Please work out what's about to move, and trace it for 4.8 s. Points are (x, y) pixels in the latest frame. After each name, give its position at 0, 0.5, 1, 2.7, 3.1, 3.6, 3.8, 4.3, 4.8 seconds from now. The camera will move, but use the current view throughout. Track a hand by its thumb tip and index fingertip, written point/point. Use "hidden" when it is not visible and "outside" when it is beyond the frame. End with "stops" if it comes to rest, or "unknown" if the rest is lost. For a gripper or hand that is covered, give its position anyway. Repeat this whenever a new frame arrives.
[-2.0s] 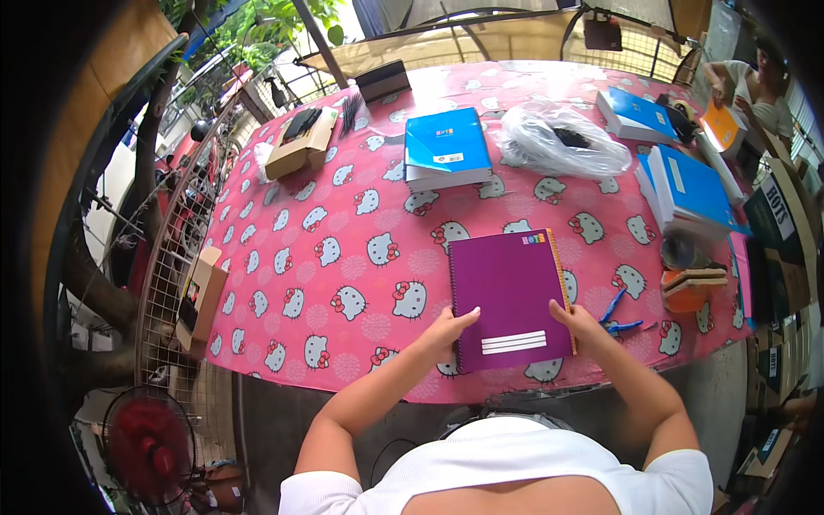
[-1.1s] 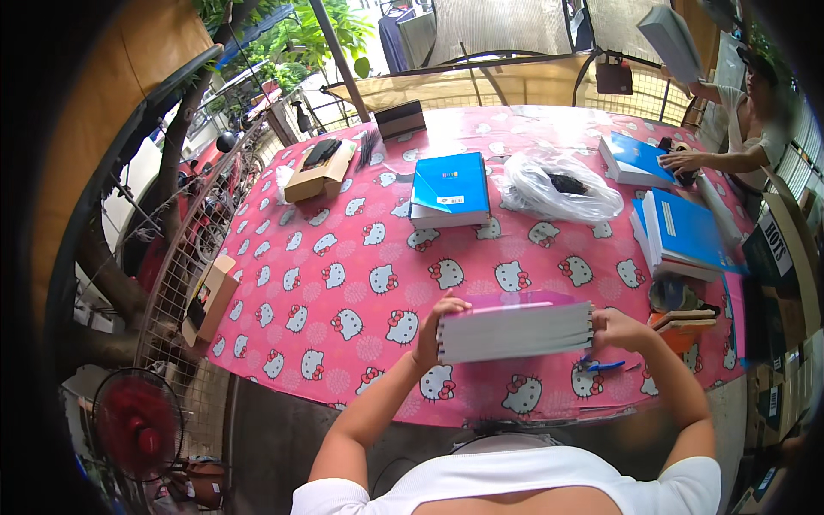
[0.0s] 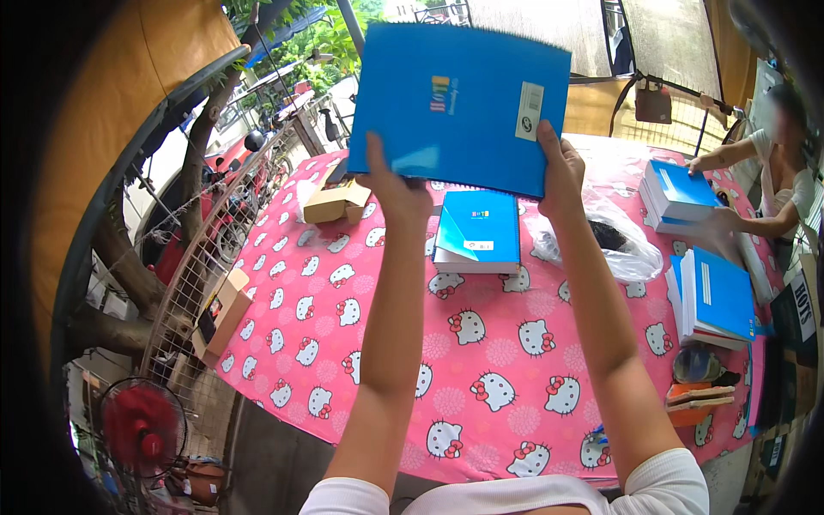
stack of spiral notebooks with purple front and blue back: (461, 108) (480, 206) (482, 210) (494, 214) stops
orange wooden notebook holder: (698, 403) (698, 403) (698, 403) (712, 409) (701, 421) (714, 417) (719, 417) (735, 425) (735, 425)
blue-handled pliers: (599, 435) (599, 435) (599, 435) (723, 411) (717, 414) stops
left hand: (373, 133)/(385, 127) (436, 212)/(438, 223) (438, 217)/(437, 232) (692, 398)/(700, 366) (676, 416)/(681, 393) (679, 422)/(687, 399) (682, 422)/(687, 398) (688, 301)/(689, 307) (712, 276)/(708, 254)
right hand: (543, 123)/(529, 133) (522, 200)/(532, 220) (522, 199)/(532, 224) (715, 429)/(721, 425) (714, 337)/(715, 319) (686, 321)/(678, 314) (682, 328)/(676, 320) (719, 334)/(714, 313) (754, 300)/(756, 281)

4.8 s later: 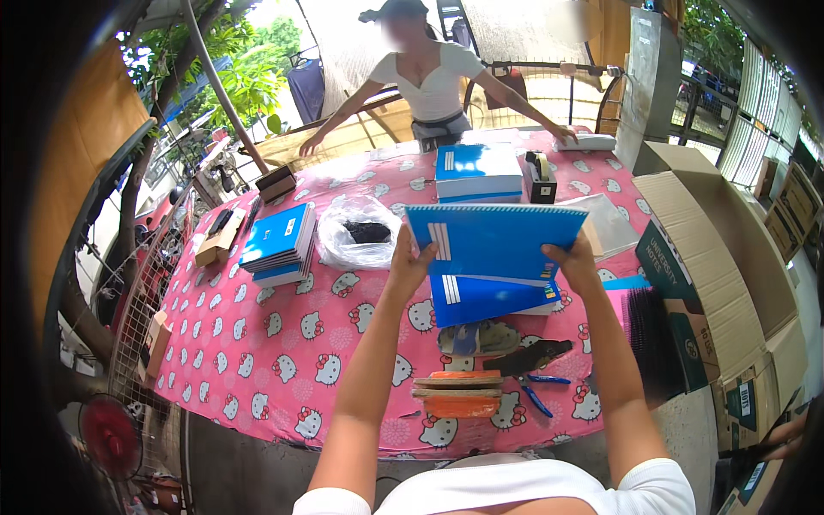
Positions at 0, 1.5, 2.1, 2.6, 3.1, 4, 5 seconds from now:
light blue notebook: (496, 242) (449, 377) (451, 379) stops
dark blue notebook: (493, 295) (493, 295) (493, 295) (493, 295) (493, 295) (495, 265) (486, 265)
blue-gray rubber slipper: (479, 339) (479, 339) (479, 339) (479, 339) (479, 339) (479, 339) (559, 340)
black spiral coil: hidden hidden (594, 350) (572, 383) (580, 388) (569, 388) (569, 388)
left hand: (436, 241)/(424, 220) (506, 391)/(499, 347) (520, 381)/(511, 373) (521, 383)/(515, 374) (515, 386)/(509, 374) (511, 393)/(506, 379) (498, 390)/(485, 369)
right hand: (539, 251)/(545, 229) (541, 376)/(544, 370) (580, 358)/(575, 345) (547, 384)/(546, 369) (536, 383)/(542, 372) (489, 303)/(490, 291) (544, 354)/(535, 336)

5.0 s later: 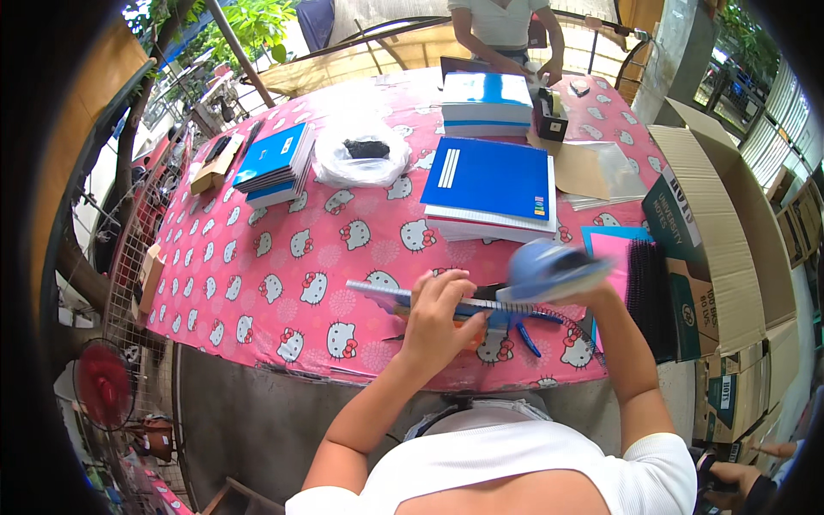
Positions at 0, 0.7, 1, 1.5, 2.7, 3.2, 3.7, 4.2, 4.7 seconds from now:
blue-handled pliers: (529, 331) (529, 331) (529, 331) (529, 331) (529, 340) (472, 341) (536, 330) (549, 339) (549, 339)
light blue notebook: (440, 306) (453, 299) (457, 302) (455, 299) (453, 298) (510, 292) (413, 236) (336, 289) (330, 298)
blue-gray rubber slipper: (554, 273) (474, 260) (491, 248) (423, 255) (488, 272) stops
black spiral coil: (556, 318) (525, 296) (519, 297) (484, 294) (457, 284) (512, 278) (365, 188) (301, 286) (292, 296)
left hand: (484, 316)/(472, 291) (437, 305)/(418, 291) (409, 295)/(388, 277) (387, 284)/(366, 261) (377, 270)/(373, 262) (457, 296)/(457, 286) (294, 247)/(288, 255) (296, 293)/(276, 291) (362, 297)/(344, 285)
right hand: (536, 287)/(528, 266) (494, 276)/(481, 250) (477, 279)/(454, 251) (446, 277)/(422, 250) (535, 353)/(550, 327) (470, 347)/(491, 308) (530, 340)/(545, 319) (445, 220)/(422, 208) (444, 213)/(425, 211)

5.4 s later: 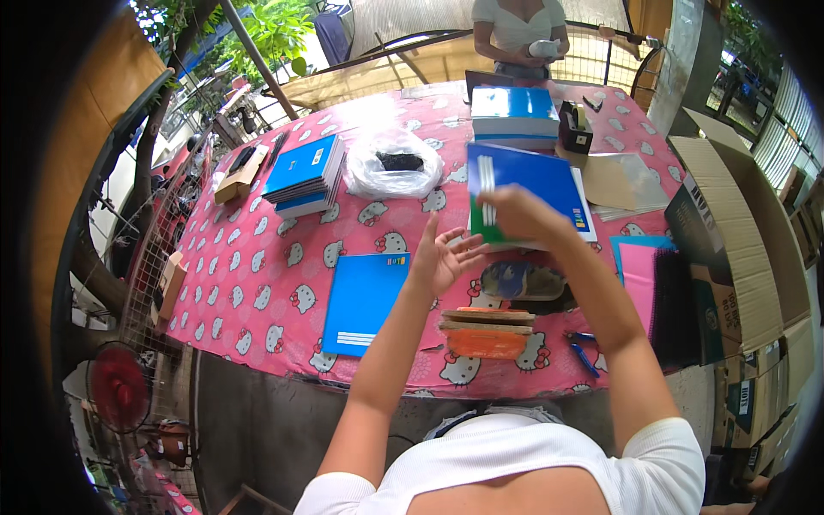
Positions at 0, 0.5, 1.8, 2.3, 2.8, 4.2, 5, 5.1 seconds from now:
dark blue notebook: (525, 193) (509, 168) (522, 178) (506, 288) (496, 316) stops
black spiral coil: hidden hidden hidden hidden (657, 296) (601, 318) stops
left hand: (457, 224)/(461, 224) (461, 170)/(450, 153) (479, 187)/(463, 166) (435, 296)/(429, 282) (537, 324)/(538, 287) (553, 322)/(547, 312) stops
right hand: (494, 217)/(479, 205) (581, 185)/(610, 167) (563, 205)/(576, 177) (544, 325)/(550, 310) (634, 274)/(657, 270) (583, 321)/(581, 308) stops

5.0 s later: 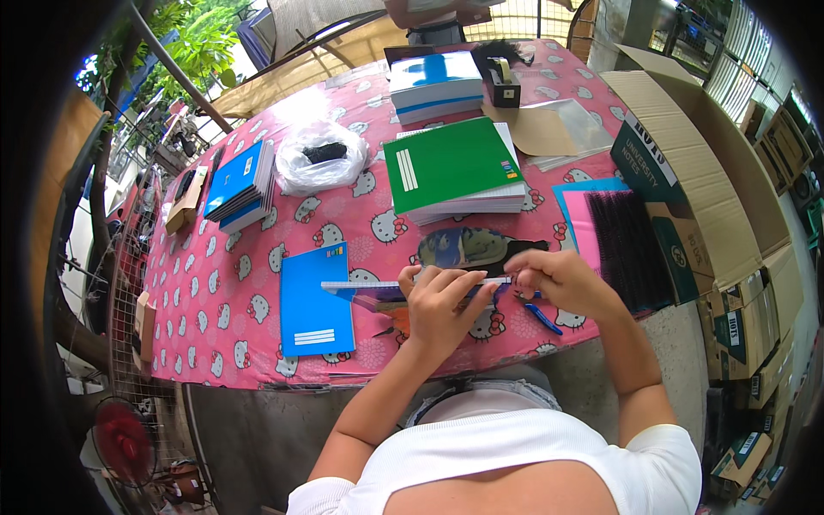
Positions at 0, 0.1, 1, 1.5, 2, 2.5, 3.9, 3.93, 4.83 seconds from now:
blue-handled pliers: (537, 310) (537, 310) (537, 310) (537, 310) (537, 310) (537, 310) (537, 310) (537, 310) (478, 319)
dark blue notebook: (415, 294) (414, 293) (401, 308) (413, 291) (419, 295) (421, 291) (412, 295) (412, 293) (445, 269)
blue-gray rubber slipper: (463, 247) (463, 247) (452, 247) (505, 247) (513, 213) (451, 243) (387, 250) (383, 252) (455, 249)
black spiral coil: (541, 278) (538, 276) (534, 288) (535, 270) (520, 267) (480, 268) (447, 280) (441, 278) (463, 248)
left hand: (491, 288)/(481, 278) (487, 288)/(479, 274) (484, 301)/(473, 279) (477, 289)/(461, 279) (437, 288)/(415, 276) (422, 286)/(396, 274) (352, 294)/(338, 274) (351, 294)/(337, 274) (422, 272)/(405, 263)
right hand: (521, 285)/(517, 276) (518, 281)/(517, 272) (482, 252)/(483, 226) (522, 260)/(509, 236) (497, 253)/(476, 219) (466, 255)/(449, 230) (409, 256)/(386, 230) (415, 253)/(395, 228) (470, 335)/(480, 295)

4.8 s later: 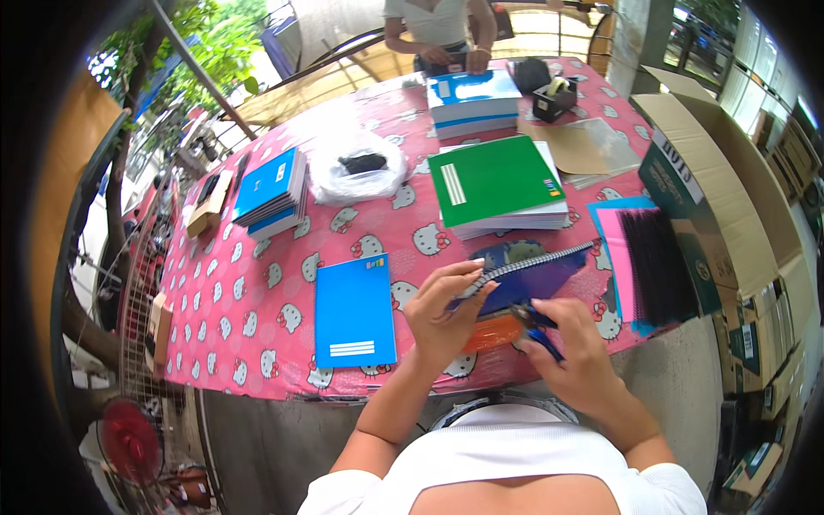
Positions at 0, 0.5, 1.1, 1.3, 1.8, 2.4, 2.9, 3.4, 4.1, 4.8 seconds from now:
orange wooden notebook holder: (491, 332) (491, 332) (491, 332) (491, 332) (491, 318) stops
blue-handled pliers: (538, 330) (529, 338) (574, 328) stops
dark blue notebook: (525, 281) (542, 278) (321, 295) (354, 304) stops
green notebook: (496, 179) (496, 179) (496, 179) (496, 179) (497, 177) (496, 179) (489, 193) (499, 160) (469, 310) (469, 298)
black spiral coil: (530, 261) (546, 263) (359, 302) (395, 299) (397, 269) stops
left hand: (487, 284)/(473, 275) (499, 292)/(491, 282) (323, 220)/(316, 224) (387, 278)/(370, 256) (496, 326)/(498, 288) (485, 320)/(497, 284) (452, 200)/(443, 184) (454, 175)/(441, 157) (467, 296)/(428, 257) (538, 289)/(536, 279)
right hand: (533, 345)/(545, 307) (529, 323)/(514, 320) (485, 230)/(466, 211) (462, 221)/(443, 211) (467, 216)/(443, 201) (466, 208)/(442, 200) (522, 213)/(523, 156) (543, 188)/(550, 160) (527, 316)/(530, 303) (598, 257)/(588, 239)

